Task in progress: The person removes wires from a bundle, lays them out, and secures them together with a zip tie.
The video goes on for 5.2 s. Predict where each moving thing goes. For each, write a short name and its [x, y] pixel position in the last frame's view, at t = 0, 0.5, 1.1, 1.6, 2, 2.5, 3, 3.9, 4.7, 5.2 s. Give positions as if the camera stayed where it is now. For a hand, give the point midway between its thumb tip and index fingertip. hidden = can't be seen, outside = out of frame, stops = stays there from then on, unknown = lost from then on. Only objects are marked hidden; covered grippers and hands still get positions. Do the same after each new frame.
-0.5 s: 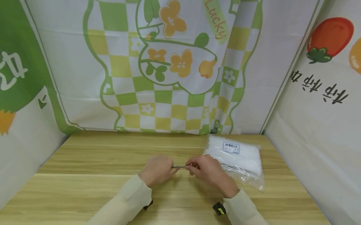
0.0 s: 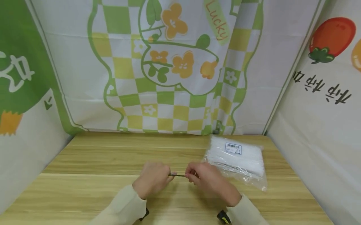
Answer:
bundle of thin colored wires: [174, 175] [173, 190] [170, 201] [159, 201] [160, 201] [154, 202] [153, 202] [146, 212] [142, 200] [132, 193]
thin brown wire: hidden hidden hidden [174, 196] [176, 201] [175, 196] [176, 194] [171, 183] [182, 188] [181, 186]
left hand: [165, 178] [163, 189] [161, 200] [151, 201] [151, 201] [149, 206] [149, 206] [134, 211] [144, 199] [134, 195]
right hand: [181, 175] [179, 189] [170, 198] [184, 192] [179, 199] [191, 190] [196, 187] [204, 175] [215, 178] [221, 178]

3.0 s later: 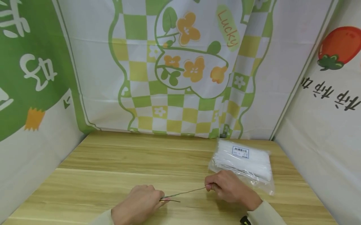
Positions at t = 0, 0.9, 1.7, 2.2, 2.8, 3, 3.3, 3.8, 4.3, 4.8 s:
bundle of thin colored wires: [164, 199] [156, 209] [153, 196] [144, 189] [140, 189] [135, 189] [134, 193] [127, 189] [123, 193] [128, 199]
thin brown wire: [185, 193] [180, 182] [190, 187] [190, 185] [188, 188] [186, 187] [183, 188] [178, 186] [177, 191] [177, 195]
left hand: [159, 203] [144, 207] [154, 196] [145, 191] [142, 191] [135, 191] [131, 192] [124, 189] [120, 192] [123, 199]
right hand: [204, 186] [212, 175] [223, 179] [228, 179] [223, 183] [224, 184] [225, 184] [220, 187] [219, 192] [216, 191]

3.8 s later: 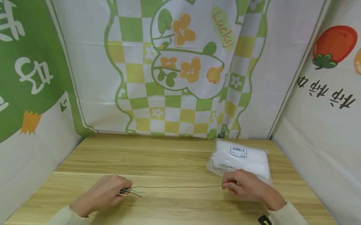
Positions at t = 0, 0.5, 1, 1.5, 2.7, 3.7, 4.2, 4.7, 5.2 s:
bundle of thin colored wires: [125, 191] [121, 195] [126, 201] [133, 199] [174, 195] [172, 197] [158, 201] [151, 204] [145, 200]
thin brown wire: [176, 187] [175, 192] [175, 196] [177, 203] [178, 198] stops
thin black wire: hidden hidden hidden hidden [181, 195] [180, 196] [182, 191] [187, 189] [184, 189]
left hand: [122, 191] [118, 194] [120, 201] [127, 200] [167, 193] [166, 196] [156, 200] [151, 203] [146, 199]
right hand: [218, 187] [217, 192] [214, 191] [212, 191] [181, 197] [184, 196] [197, 186] [208, 181] [210, 184]

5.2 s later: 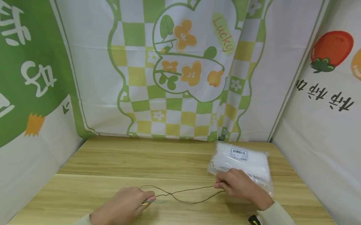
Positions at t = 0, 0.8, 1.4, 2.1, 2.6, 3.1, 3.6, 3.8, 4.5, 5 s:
bundle of thin colored wires: [147, 202] [139, 199] [134, 198] [127, 197] [126, 190] [127, 189] [130, 191] [133, 194] [135, 191] [145, 194]
thin black wire: [185, 191] [183, 189] [180, 188] [178, 190] [176, 189] [176, 188] [177, 187] [177, 184] [179, 180] [180, 179]
left hand: [147, 200] [141, 197] [136, 196] [127, 198] [125, 191] [126, 191] [129, 192] [132, 195] [133, 191] [142, 194]
right hand: [211, 185] [213, 185] [214, 185] [214, 188] [214, 189] [213, 190] [212, 190] [211, 191] [209, 192] [196, 189]

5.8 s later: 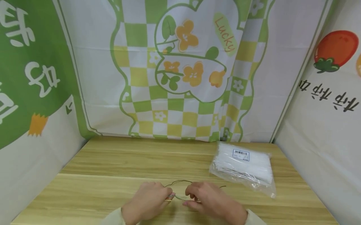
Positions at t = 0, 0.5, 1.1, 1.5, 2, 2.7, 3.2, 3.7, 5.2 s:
bundle of thin colored wires: [169, 199] [175, 203] [176, 198] [173, 196] [166, 188] [158, 182] [148, 177] [145, 174] [134, 171]
thin green wire: [179, 198] [180, 196] [182, 193] [185, 189] [190, 182] [188, 177] [185, 172] [185, 171] [181, 169]
left hand: [166, 198] [171, 201] [172, 197] [173, 195] [166, 187] [160, 182] [154, 173] [148, 174] [136, 171]
right hand: [180, 199] [175, 200] [180, 191] [187, 186] [202, 177] [206, 173] [212, 170] [215, 169] [218, 169]

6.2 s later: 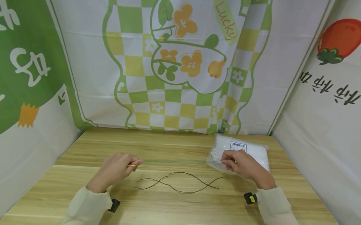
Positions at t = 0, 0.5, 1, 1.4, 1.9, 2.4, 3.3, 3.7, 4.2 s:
bundle of thin colored wires: [133, 165] [132, 164] [131, 163] [131, 164] [132, 165] [133, 168] [139, 175] [142, 179] [138, 173]
thin green wire: [180, 161] [180, 162] [179, 161] [180, 162] [180, 163] [180, 166] [180, 184] [179, 189] [179, 187]
left hand: [134, 165] [133, 166] [131, 165] [131, 165] [132, 166] [132, 169] [138, 178] [138, 179] [134, 176]
right hand: [218, 162] [219, 162] [219, 162] [219, 162] [219, 162] [220, 164] [212, 175] stops

